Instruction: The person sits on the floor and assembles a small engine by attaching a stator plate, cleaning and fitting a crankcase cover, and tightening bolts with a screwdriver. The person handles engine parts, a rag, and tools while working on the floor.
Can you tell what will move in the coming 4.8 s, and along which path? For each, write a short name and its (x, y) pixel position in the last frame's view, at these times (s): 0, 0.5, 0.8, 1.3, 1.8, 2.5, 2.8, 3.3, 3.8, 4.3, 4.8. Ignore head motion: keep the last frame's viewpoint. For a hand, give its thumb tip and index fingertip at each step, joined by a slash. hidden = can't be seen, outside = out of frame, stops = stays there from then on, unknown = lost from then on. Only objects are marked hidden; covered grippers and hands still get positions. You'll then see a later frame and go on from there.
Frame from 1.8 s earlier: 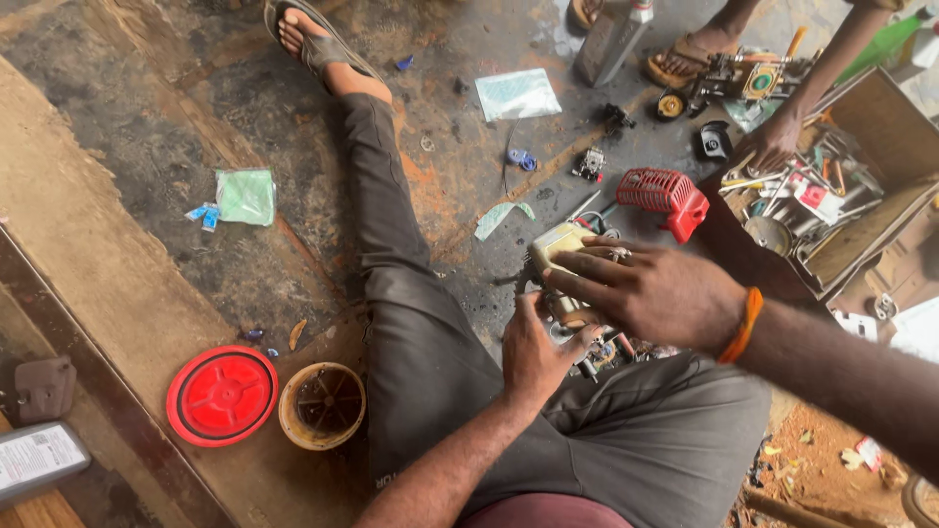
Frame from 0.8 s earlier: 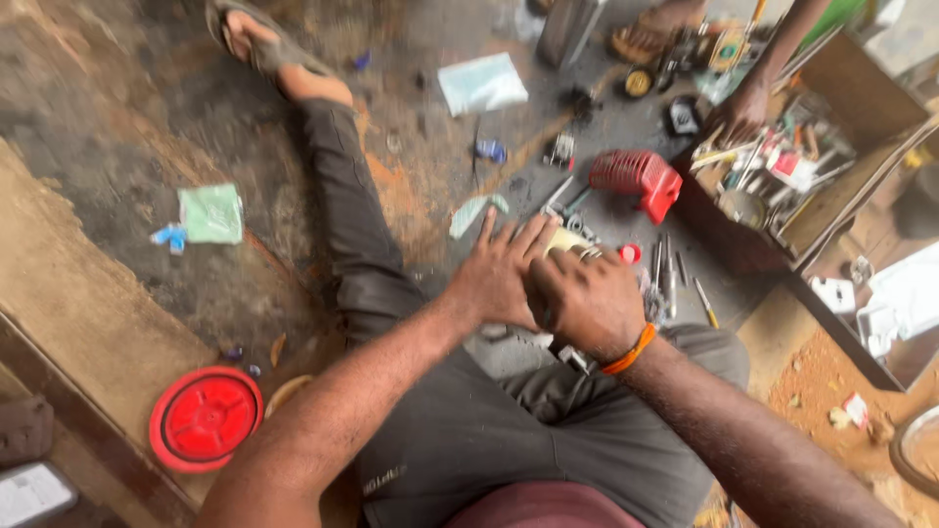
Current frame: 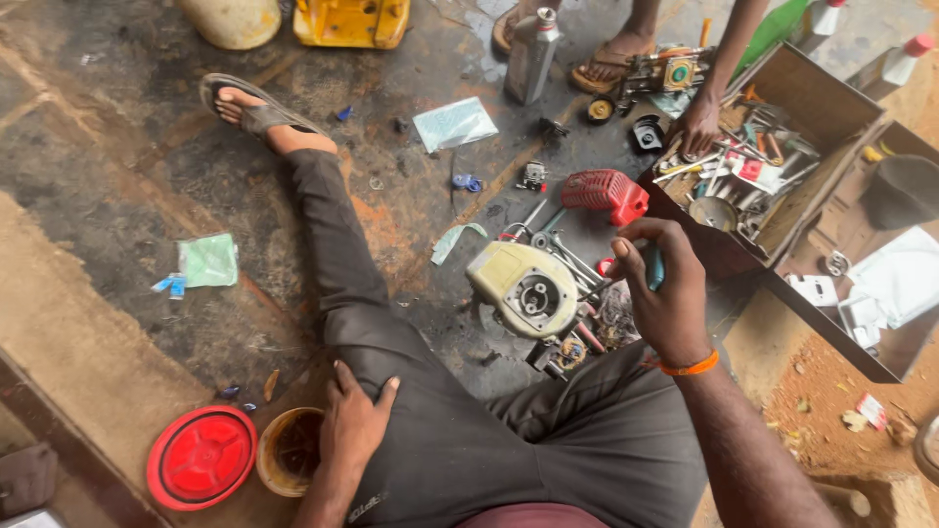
teal T-handle screwdriver: (653, 265) (643, 275) (636, 273) (629, 267) (615, 275) (620, 286) stops
left hand: (399, 381)/(334, 362) (591, 303)/(590, 281) (592, 296)/(594, 287) (582, 294)/(584, 284) (580, 300)/(579, 286) (585, 307)/(593, 297) (583, 308)/(580, 287) (582, 314)/(591, 292) (583, 303)/(589, 292) (592, 300)/(583, 290) (591, 307)/(582, 293)
right hand: (613, 245)/(622, 235) (619, 247)/(626, 247) (615, 247)/(618, 248) (615, 240)/(606, 240) (583, 256)/(592, 240) (604, 311)/(597, 286) (589, 299)/(598, 284) (601, 305)/(597, 285) (597, 302)/(594, 280) (589, 299)/(603, 284) (596, 299)/(604, 283)

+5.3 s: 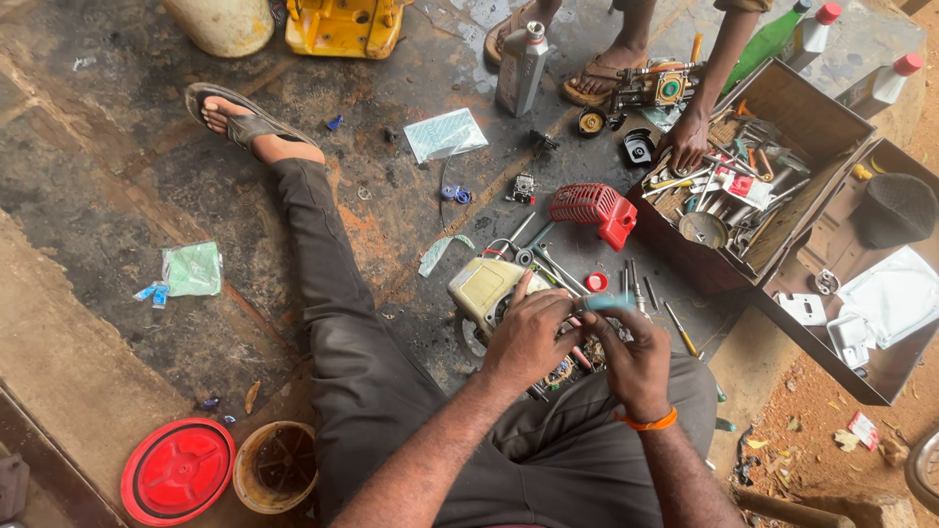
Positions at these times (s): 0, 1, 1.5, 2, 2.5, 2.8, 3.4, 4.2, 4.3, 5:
small engine with cream housing: (506, 305) (508, 306) (512, 305) (519, 311) (517, 308) (517, 304) (517, 307) (522, 308) (519, 305) (518, 320)
teal T-handle screwdriver: (605, 302) (607, 296) (602, 306) (612, 315) (621, 313) (622, 304) (623, 306) (601, 303) (597, 300) (605, 309)
left hand: (580, 323)/(578, 303) (580, 316)/(574, 304) (575, 324)/(578, 301) (585, 329)/(578, 320) (585, 324)/(577, 318) (587, 324)/(576, 315) (587, 325)/(578, 315) (591, 325)/(578, 319) (594, 326)/(581, 314) (547, 401)/(575, 312)
right hand: (586, 320)/(586, 301) (582, 326)/(611, 256) (605, 314)/(588, 270) (597, 298)/(600, 284) (607, 322)/(598, 274) (614, 324)/(606, 243) (605, 290)/(598, 276) (607, 321)/(616, 284) (591, 327)/(593, 283) (582, 305)/(600, 297)

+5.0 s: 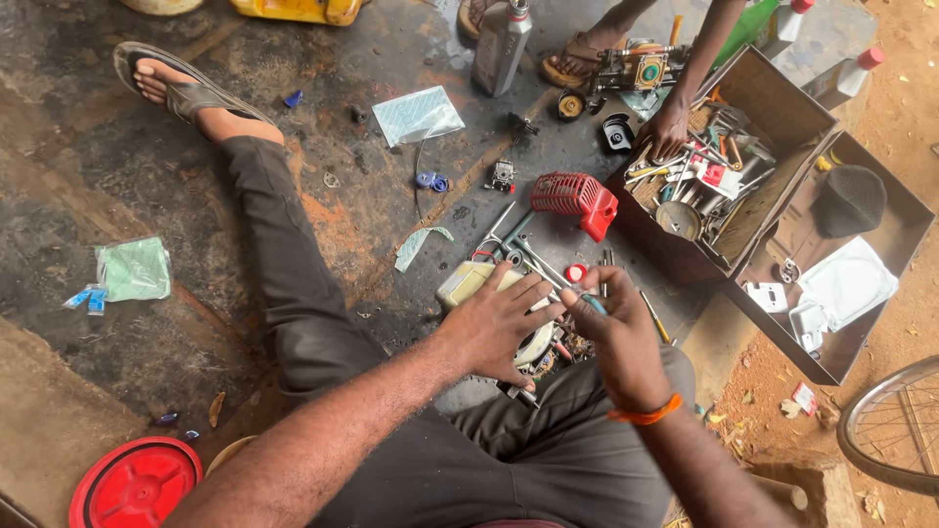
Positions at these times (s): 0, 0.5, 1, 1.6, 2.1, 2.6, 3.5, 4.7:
small engine with cream housing: (497, 311) (501, 307) (500, 295) (503, 293) (501, 297) stops
teal T-handle screwdriver: (590, 302) (599, 299) (596, 289) (626, 284) (590, 334) (581, 343) (569, 349) (575, 349)
left hand: (528, 391)/(556, 302) (530, 376)/(558, 288) (535, 358)/(535, 335) (538, 353)/(535, 341) (529, 360)/(530, 344) (532, 363)/(533, 345) (538, 363)/(541, 340) (544, 360)/(534, 347)
right hand: (568, 299)/(584, 290) (576, 310)/(604, 266) (585, 293)/(599, 272) (612, 301)/(623, 282) (586, 356)/(591, 323) (581, 363)/(584, 336) (553, 367)/(550, 341) (547, 354)/(556, 342)

